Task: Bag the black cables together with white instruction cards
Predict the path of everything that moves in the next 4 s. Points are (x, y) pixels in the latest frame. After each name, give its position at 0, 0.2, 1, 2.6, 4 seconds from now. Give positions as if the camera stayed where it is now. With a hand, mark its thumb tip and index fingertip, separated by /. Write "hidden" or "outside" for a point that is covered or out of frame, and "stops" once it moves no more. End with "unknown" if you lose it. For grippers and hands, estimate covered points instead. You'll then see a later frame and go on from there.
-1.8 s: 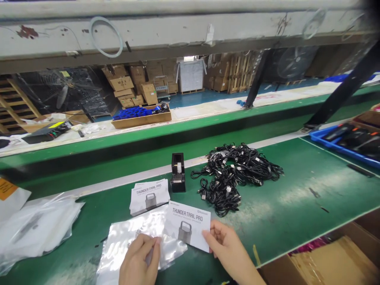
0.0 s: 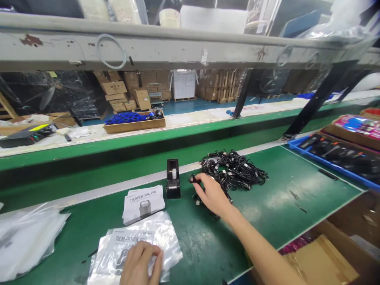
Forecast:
white instruction card: hidden (130, 250) (130, 257) (101, 221) (142, 239)
coiled black cable: (195, 181) (169, 243) (139, 247) (99, 228) (140, 252)
clear plastic bag: hidden (136, 248) (133, 254) (94, 220) (149, 245)
right hand: (194, 185)/(191, 183) (178, 246)/(175, 244) (160, 247)/(153, 250) (153, 274)/(152, 229) (176, 184)/(173, 184)

